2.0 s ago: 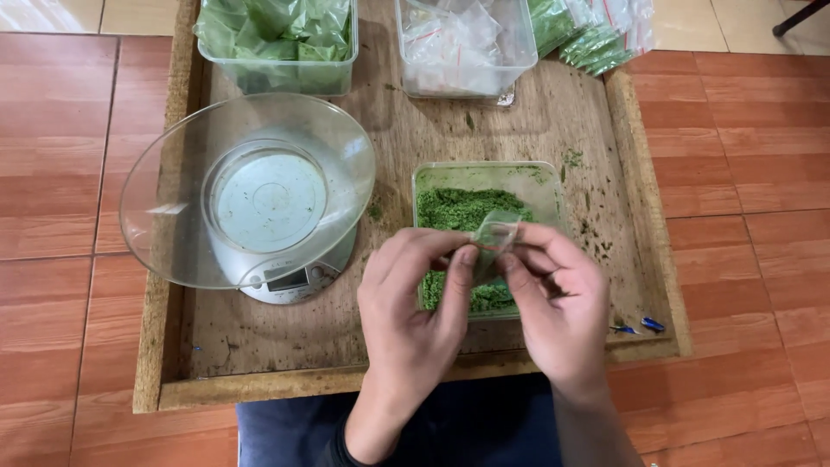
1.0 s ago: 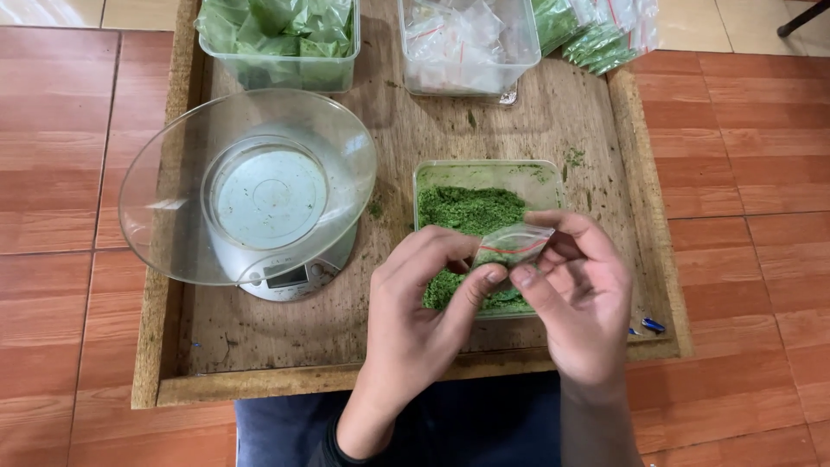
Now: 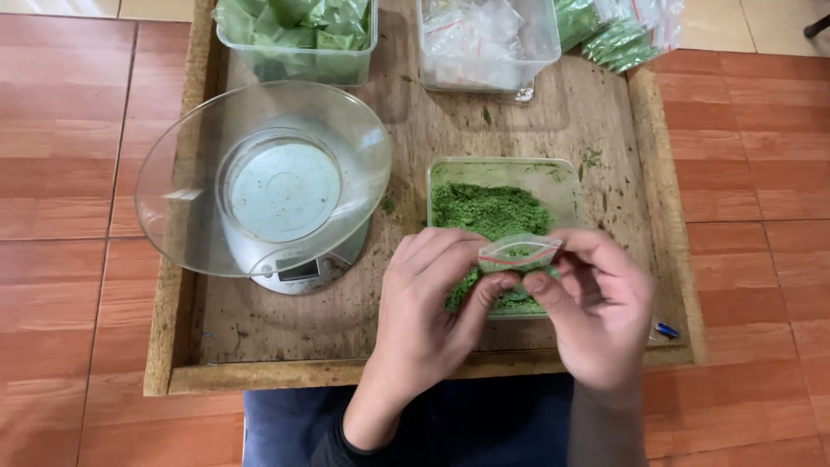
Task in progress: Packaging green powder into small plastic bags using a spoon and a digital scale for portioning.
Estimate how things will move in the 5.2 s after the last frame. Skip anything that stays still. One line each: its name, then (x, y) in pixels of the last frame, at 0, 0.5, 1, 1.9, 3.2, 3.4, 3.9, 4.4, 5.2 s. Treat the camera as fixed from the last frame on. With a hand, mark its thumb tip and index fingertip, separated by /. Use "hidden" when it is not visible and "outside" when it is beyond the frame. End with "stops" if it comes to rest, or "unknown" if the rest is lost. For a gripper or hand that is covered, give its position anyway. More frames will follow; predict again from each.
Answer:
small zip bag of green powder: (516, 254) (537, 258) (541, 264) (546, 263) (516, 266) (521, 271) (517, 269) (520, 268) (539, 271)
left hand: (510, 277)/(499, 263) (526, 300)/(500, 276) (527, 312)/(502, 287) (515, 302)/(494, 299) (515, 296)/(490, 268) (514, 293)/(497, 274) (520, 293)/(511, 273) (518, 292)/(498, 271) (528, 300)/(524, 291)
right hand: (529, 274)/(543, 244) (545, 293)/(533, 248) (543, 311)/(532, 326) (541, 305)/(532, 263) (537, 280)/(537, 270) (553, 291)/(541, 257) (535, 274)/(539, 272) (543, 270)/(542, 268) (554, 287)/(540, 251)

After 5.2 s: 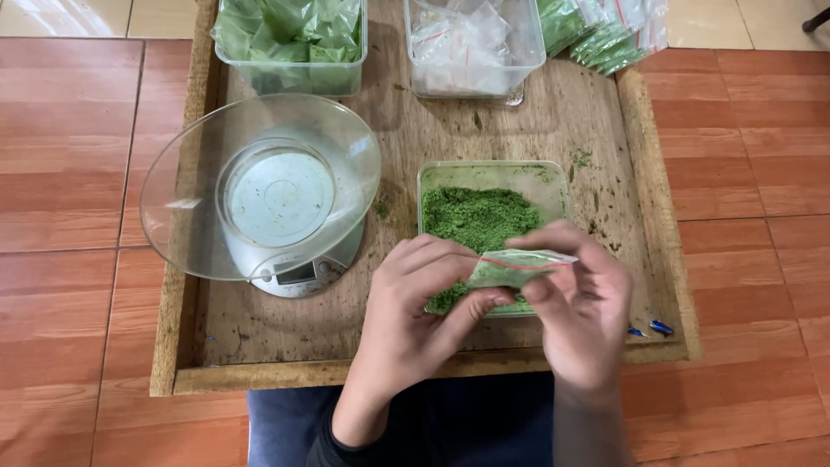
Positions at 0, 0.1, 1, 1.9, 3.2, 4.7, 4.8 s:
small zip bag of green powder: (516, 269) (519, 262) (528, 259) (510, 264) (647, 86) (646, 80) (646, 79)
left hand: (505, 297)/(503, 289) (500, 293)/(481, 279) (501, 295)/(495, 273) (494, 285)/(489, 278) (504, 282)/(501, 238) (518, 285)/(512, 270) (518, 285)/(513, 270)
right hand: (530, 283)/(519, 250) (503, 283)/(510, 258) (518, 288)/(513, 256) (516, 277)/(517, 262) (666, 50)/(672, 41) (677, 57)/(679, 70) (676, 53)/(679, 64)

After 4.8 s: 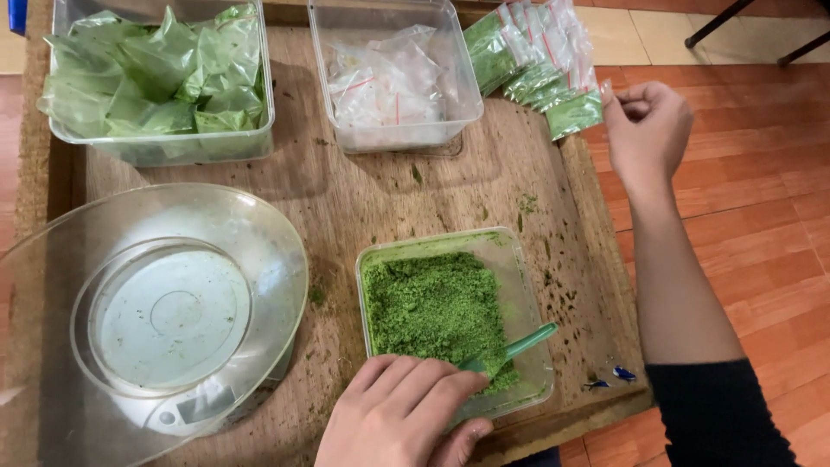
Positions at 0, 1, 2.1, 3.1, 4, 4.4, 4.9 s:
small zip bag of green powder: (576, 114) hidden (554, 111) (536, 117) stops
bunch of filled green powder bags: (529, 53) (503, 55) (527, 52) (501, 55) (528, 48) (510, 55) hidden
left hand: (492, 416)/(480, 381) (487, 416)/(478, 381) (480, 415)/(472, 378) (477, 406)/(466, 375) (475, 418)/(465, 386) (475, 413)/(466, 383) (475, 409)/(466, 377)
right hand: (604, 94)/(608, 105) (518, 42)/(532, 30) (537, 109)/(588, 60) (495, 6)/(516, 18) (523, 110)/(572, 56) (527, 22)/(548, 23) unknown

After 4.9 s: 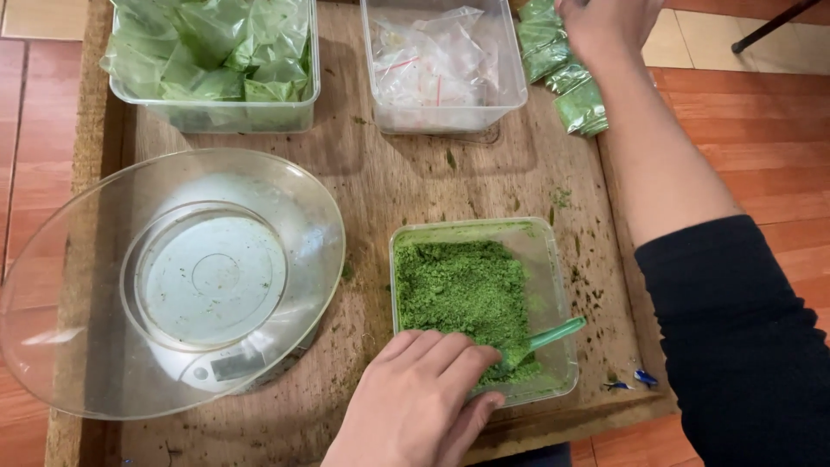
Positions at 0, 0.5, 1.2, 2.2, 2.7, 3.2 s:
bunch of filled green powder bags: hidden hidden (574, 48) (577, 62) (588, 53) (597, 51)

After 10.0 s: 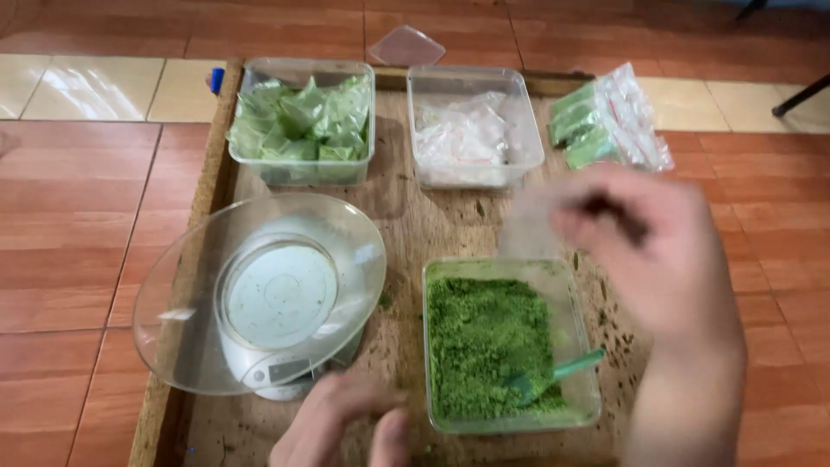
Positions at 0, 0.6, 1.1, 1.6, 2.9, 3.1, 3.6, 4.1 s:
empty clear zip bag with red seal: (534, 223) (538, 365) (545, 360) (511, 344) (506, 378) (510, 376) (497, 366) (499, 361)
left hand: (396, 403)/(404, 398) (517, 383)/(480, 328) (480, 461)/(414, 388) (368, 288)/(339, 255) (512, 387)/(523, 377) (508, 401)/(512, 389) (506, 403)/(480, 368) (466, 369)/(475, 359)
right hand: (560, 211)/(542, 196) (533, 364)/(556, 372) (542, 354)/(559, 353) (518, 339)/(527, 330) (505, 367)/(518, 372) (499, 382)/(497, 349) (513, 381)/(499, 352) (526, 366)/(514, 332)

